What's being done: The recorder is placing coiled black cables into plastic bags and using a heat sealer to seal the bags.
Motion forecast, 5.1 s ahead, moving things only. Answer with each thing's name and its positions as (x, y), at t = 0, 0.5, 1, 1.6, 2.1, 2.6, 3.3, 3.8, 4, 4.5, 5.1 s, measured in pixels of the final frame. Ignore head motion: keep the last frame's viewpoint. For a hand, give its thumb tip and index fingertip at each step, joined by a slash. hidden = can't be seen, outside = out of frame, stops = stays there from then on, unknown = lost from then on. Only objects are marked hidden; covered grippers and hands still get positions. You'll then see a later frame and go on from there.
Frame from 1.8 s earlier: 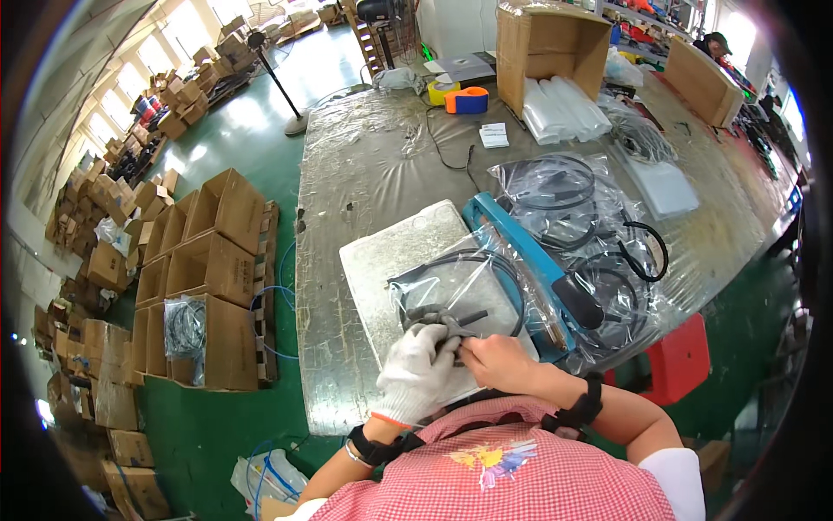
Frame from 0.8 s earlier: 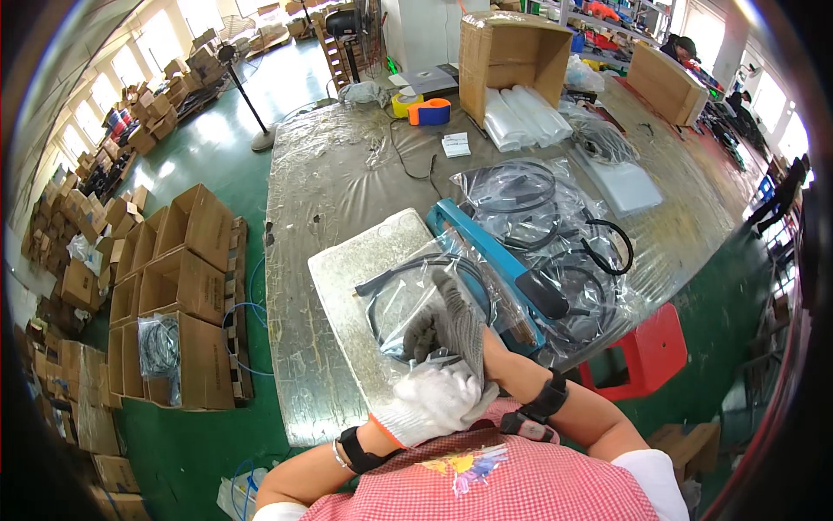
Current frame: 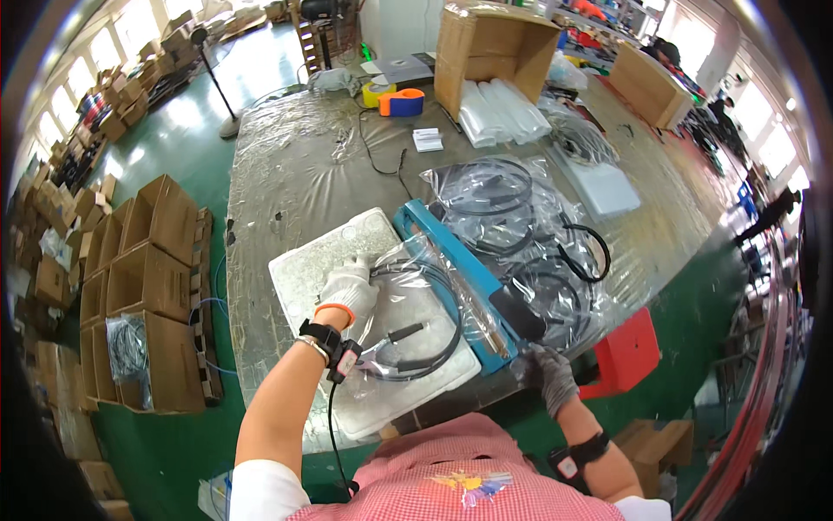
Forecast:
bagged black cable with clamp: (406, 317) (334, 334) (379, 320) (293, 375) stops
black cord loop with white tie: (584, 253) (584, 253) (584, 253) (584, 253) (584, 253) (576, 253) (610, 243) (583, 164) (563, 140) (518, 94) (517, 89)
blue heat sealer: (466, 280) (457, 277) (497, 269) (505, 268) (481, 266) stops
left hand: (376, 281)/(362, 261) (288, 330)/(287, 333) (329, 312)/(328, 316) (275, 385)/(251, 374) (329, 373)/(305, 339) (419, 335)/(402, 298) (432, 324)/(414, 305) (407, 331)/(397, 313) (409, 334)/(400, 315) (403, 339)/(397, 320) (423, 331)/(403, 317)
right hand: (531, 345)/(523, 351) (480, 330)/(484, 312) (499, 334)/(520, 299) (507, 327)/(528, 294) (550, 316)/(558, 302) (597, 268)/(609, 266) (622, 238)/(624, 239) (589, 161)/(586, 165) (570, 137)/(566, 137) (529, 99)/(526, 104) (571, 141)/(564, 142)

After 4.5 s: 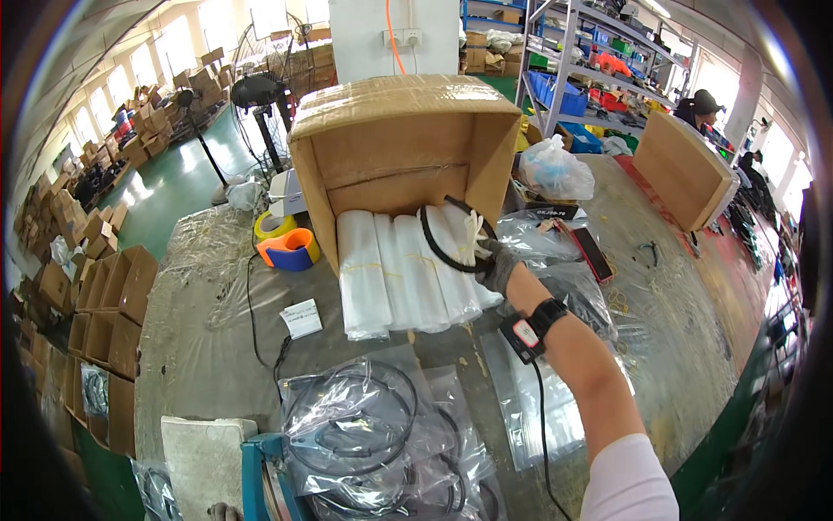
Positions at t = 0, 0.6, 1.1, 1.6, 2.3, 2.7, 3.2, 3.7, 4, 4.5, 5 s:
blue heat sealer: (271, 492) (271, 492) (271, 492) (271, 492) (271, 492) (271, 492) (271, 492) (271, 492) (271, 492) (271, 492) (292, 517)
left hand: outside/(230, 509) outside/(234, 509) outside/(237, 505) outside unknown
right hand: (479, 236)/(476, 243) (534, 315)/(524, 314) (475, 516)/(472, 508) outside unknown

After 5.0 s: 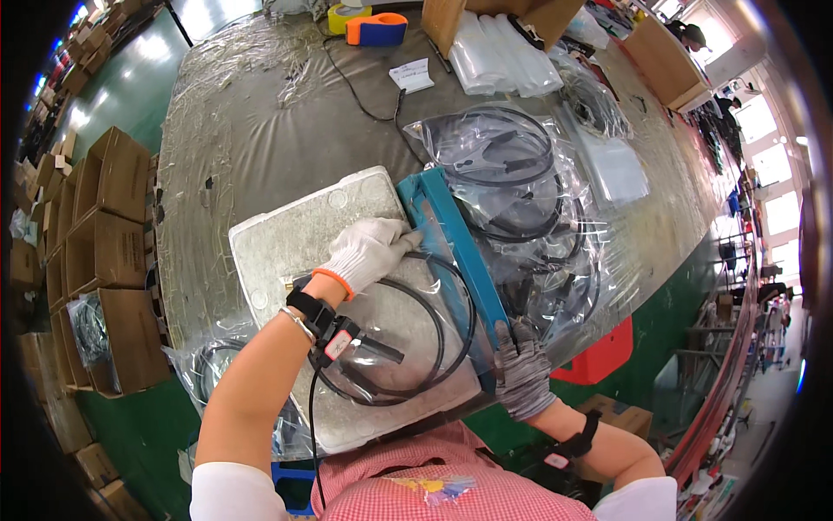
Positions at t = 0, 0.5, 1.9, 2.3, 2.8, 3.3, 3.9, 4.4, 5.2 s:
bagged black cable with clamp: (397, 326) (389, 318) (376, 277) (370, 277) (373, 296) (382, 297) (322, 359) (233, 385) (217, 371)
blue heat sealer: (458, 271) (462, 275) (466, 263) (465, 261) (468, 275) (474, 286) (476, 278) stops
left hand: (419, 235)/(405, 235) (388, 246)/(374, 224) (331, 251)/(318, 235) (332, 249)/(317, 235) (337, 253)/(324, 243) (347, 248)/(332, 240) (223, 393)/(242, 392) (168, 416)/(179, 410) (291, 407)/(275, 371)
right hand: (496, 356)/(501, 320) (491, 331)/(507, 307) (468, 311)/(476, 306) (469, 309)/(476, 301) (476, 317)/(488, 312) (496, 308)/(504, 305) (438, 392)/(434, 372) (360, 422)/(362, 402) (545, 395)/(542, 381)

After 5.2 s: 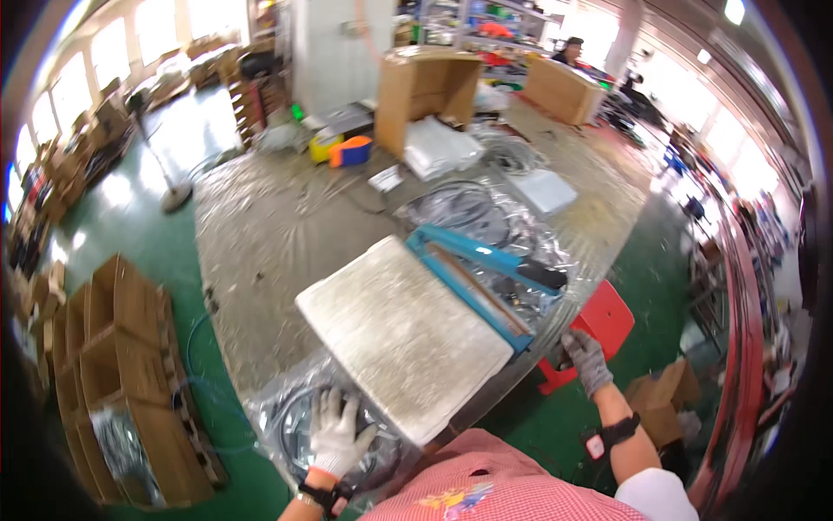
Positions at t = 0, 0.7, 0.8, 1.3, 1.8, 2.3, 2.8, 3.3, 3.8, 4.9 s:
bagged black cable with clamp: (453, 211) (453, 211) (456, 207) (576, 88) (538, 300) (443, 344) (453, 318) (447, 322) (448, 328) (445, 333)
left hand: (376, 427)/(356, 398) (424, 343)/(414, 325) (426, 339)/(419, 323) (468, 258)/(436, 230) (410, 260)/(419, 267) (449, 282)/(442, 287) (437, 266)/(431, 279) (428, 268)/(419, 279) (425, 276)/(416, 277) (422, 271)/(414, 274)
right hand: (565, 336)/(561, 335) (487, 208)/(488, 219) (476, 194)/(479, 202) (547, 98)/(535, 84) (584, 270)/(577, 254) (524, 346)/(523, 340) (470, 251)/(466, 258) (516, 333)/(515, 295) (507, 324)/(510, 294) (506, 322)/(510, 290)

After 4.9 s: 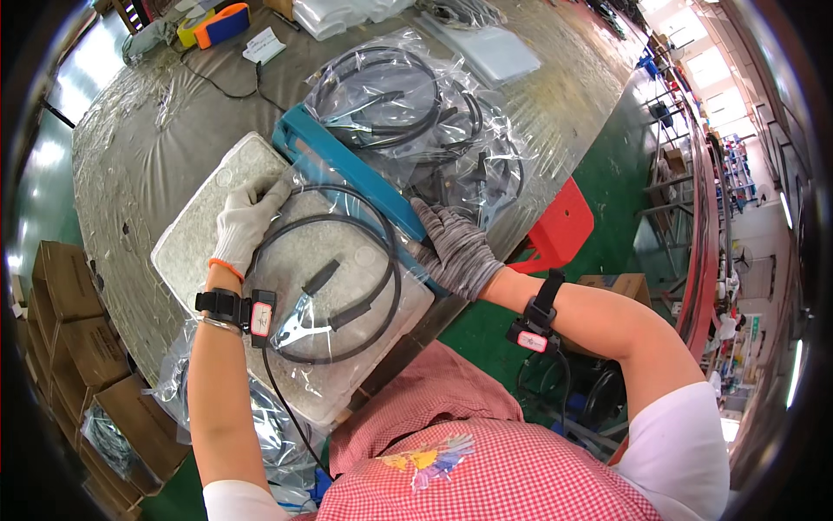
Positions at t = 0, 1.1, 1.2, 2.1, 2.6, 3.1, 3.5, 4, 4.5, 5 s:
bagged black cable with clamp: (325, 276) (303, 341) (292, 350) (246, 399) (239, 439) (210, 418) stops
bagged black cable with clamp: (377, 98) (377, 98) (377, 98) (377, 98) (377, 98) (377, 98) (377, 98) (384, 47) (488, 164) (329, 298)
blue heat sealer: (362, 195) (382, 198) stops
left hand: (285, 184)/(281, 185) (211, 351)/(216, 352) (205, 368)/(214, 370) (184, 416)/(195, 409) (228, 421)/(225, 407) (269, 401)/(249, 382) (254, 394)/(212, 377) (261, 284)/(235, 261) (103, 232)/(174, 183) (316, 211)/(312, 209)
right hand: (416, 247)/(422, 198) (522, 157)/(511, 160) (517, 168)/(504, 169) (487, 271)/(476, 271) (482, 268)/(471, 269) (538, 247)/(532, 245) (468, 120)/(461, 124) outside/(404, 2) unknown

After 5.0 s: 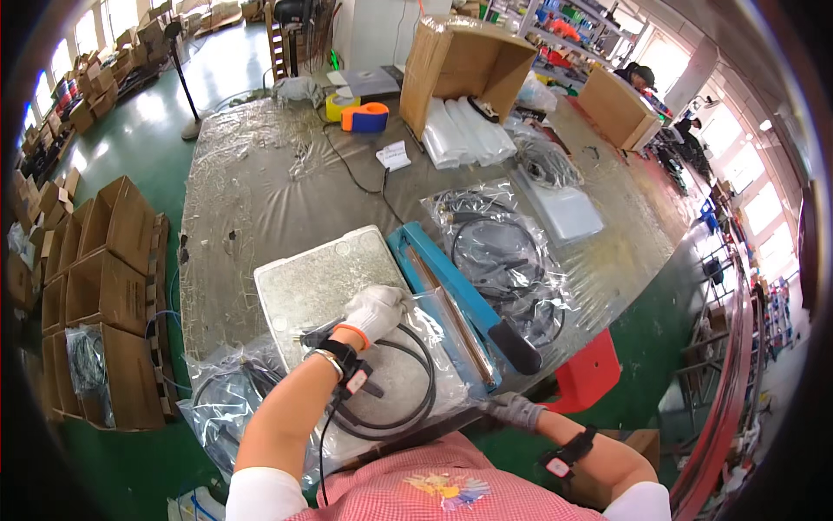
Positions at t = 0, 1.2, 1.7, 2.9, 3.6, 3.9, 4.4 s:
bagged black cable with clamp: (384, 371) (403, 352) (410, 353) (410, 353) (400, 351) (390, 351) (289, 401)
blue heat sealer: (456, 302) (439, 302) (446, 302) (457, 326) (446, 302) (449, 312) (449, 312)
left hand: (406, 303)/(401, 301) (397, 278)/(394, 282) (384, 206)/(400, 204) (446, 269)/(455, 248) (373, 299)/(354, 288) (351, 302)/(340, 293) (227, 400)/(233, 396)
right hand: (481, 406)/(487, 412) (476, 368)/(476, 333) (476, 364)/(471, 332) (477, 354)/(477, 328) (470, 356)/(471, 329) (506, 341)/(505, 328) (517, 378)/(511, 371)

